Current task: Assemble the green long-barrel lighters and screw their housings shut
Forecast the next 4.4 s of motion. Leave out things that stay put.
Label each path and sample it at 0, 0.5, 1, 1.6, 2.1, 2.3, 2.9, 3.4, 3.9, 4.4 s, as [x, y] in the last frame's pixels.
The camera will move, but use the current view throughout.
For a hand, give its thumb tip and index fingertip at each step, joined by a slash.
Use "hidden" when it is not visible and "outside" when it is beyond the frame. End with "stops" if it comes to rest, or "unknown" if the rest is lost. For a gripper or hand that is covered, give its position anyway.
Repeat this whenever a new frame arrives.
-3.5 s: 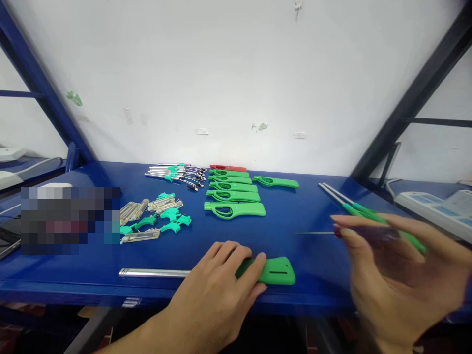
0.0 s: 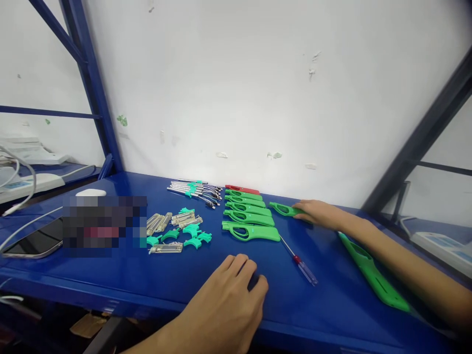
green housing cover half: [291, 211] [285, 270] [304, 216] [305, 224] [303, 234] stops
green hollow housing base half: hidden [279, 276] [261, 279] [261, 279] [261, 279] [261, 279] [256, 287] [260, 291] [268, 291] [266, 292]
metal barrel with teal collar and wires: hidden hidden hidden hidden hidden [186, 187] [206, 277] [211, 283] [214, 286] [218, 287]
left hand: [255, 295]/[258, 295] [218, 244]/[228, 247] [196, 213]/[202, 215] [193, 199]/[195, 191] [189, 201]/[192, 192] [186, 188]/[189, 182] [198, 279]/[212, 273] [201, 284]/[218, 282] [202, 289]/[225, 282] [200, 290]/[231, 285]
right hand: [293, 219]/[289, 211] [289, 286]/[277, 271] [307, 225]/[299, 213] [304, 229]/[299, 221] [303, 238]/[299, 229] [305, 234]/[296, 225] [268, 300]/[261, 302] [276, 300]/[261, 307] [278, 298]/[267, 275] [278, 302]/[267, 292]

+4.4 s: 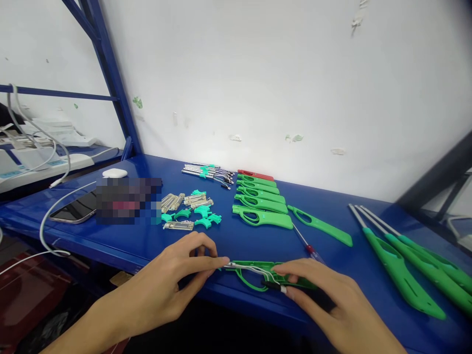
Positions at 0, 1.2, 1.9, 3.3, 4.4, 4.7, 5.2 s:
left hand: [208, 265]/[238, 264] [204, 269]/[238, 267] [206, 267]/[237, 268] [249, 267]/[255, 268] [233, 269]/[252, 275] [239, 268]/[252, 273] [239, 270]/[261, 266]
right hand: [285, 286]/[274, 275] [284, 288]/[274, 276] [284, 285]/[274, 274] [298, 296]/[282, 301] stops

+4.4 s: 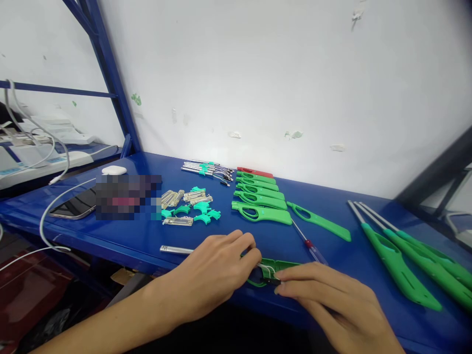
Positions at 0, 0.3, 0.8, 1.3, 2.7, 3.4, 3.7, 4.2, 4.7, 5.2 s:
left hand: [231, 264]/[250, 269] [238, 262]/[250, 267] [238, 264]/[259, 260] [239, 260]/[253, 265] [235, 261]/[253, 266] [236, 259]/[253, 265] [244, 257]/[253, 263] [257, 263]/[258, 259] [193, 217]/[198, 215] [193, 214]/[197, 217]
right hand: [294, 288]/[278, 294] [294, 289]/[278, 297] [293, 287]/[278, 294] [292, 282]/[279, 288] [282, 279]/[276, 282] [282, 280]/[276, 283] [282, 280]/[276, 283] [283, 279]/[275, 283] [282, 279]/[274, 277] [283, 279]/[275, 274]

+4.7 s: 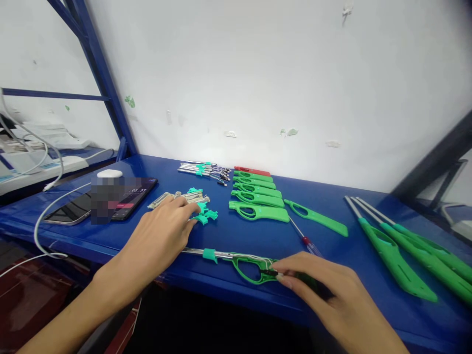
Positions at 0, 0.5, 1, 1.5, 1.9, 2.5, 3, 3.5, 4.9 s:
teal plastic trigger: [201, 218] [201, 218] [249, 264] [253, 265] [261, 268] stops
left hand: [190, 218]/[195, 216] [190, 215]/[194, 218] [234, 256]/[247, 262] [231, 254]/[250, 260] [234, 261]/[258, 264] [238, 258]/[260, 261] [227, 259]/[262, 261] stops

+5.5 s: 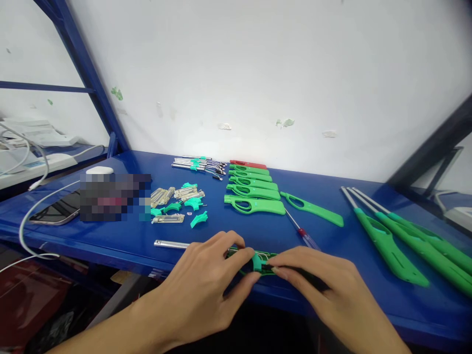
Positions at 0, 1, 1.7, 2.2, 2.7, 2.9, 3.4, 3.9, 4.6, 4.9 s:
left hand: [252, 270]/[256, 261] [250, 265]/[257, 258] [236, 252]/[248, 247] [226, 242]/[234, 245] [232, 252]/[240, 253] [237, 253]/[249, 250] [236, 254]/[249, 255] [233, 253]/[247, 256] [232, 253]/[251, 254] [229, 254]/[249, 255]
right hand: [279, 268]/[268, 269] [276, 270]/[267, 274] [274, 270]/[263, 256] [271, 281]/[253, 259] [269, 280]/[253, 254] [268, 280]/[254, 254] [269, 277]/[257, 255] [270, 276]/[258, 255] [271, 275]/[258, 259] [270, 275]/[257, 254]

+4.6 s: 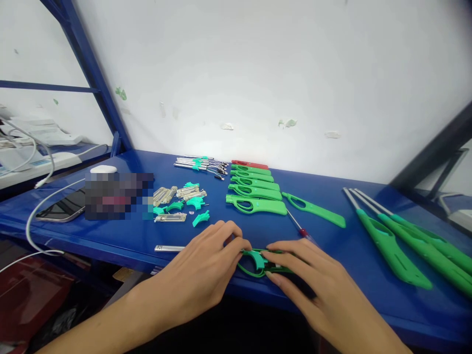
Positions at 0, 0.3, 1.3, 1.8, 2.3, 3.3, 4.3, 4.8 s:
left hand: [233, 252]/[252, 253] [231, 253]/[250, 254] [230, 253]/[258, 252] [221, 257]/[260, 252] [228, 261]/[262, 246] [255, 271]/[264, 249] unknown
right hand: [272, 274]/[260, 258] [272, 275]/[259, 254] [273, 277]/[259, 260] [272, 275]/[259, 255] [271, 276]/[260, 254] [274, 274]/[264, 255] [281, 265]/[271, 243] [283, 264]/[274, 234]

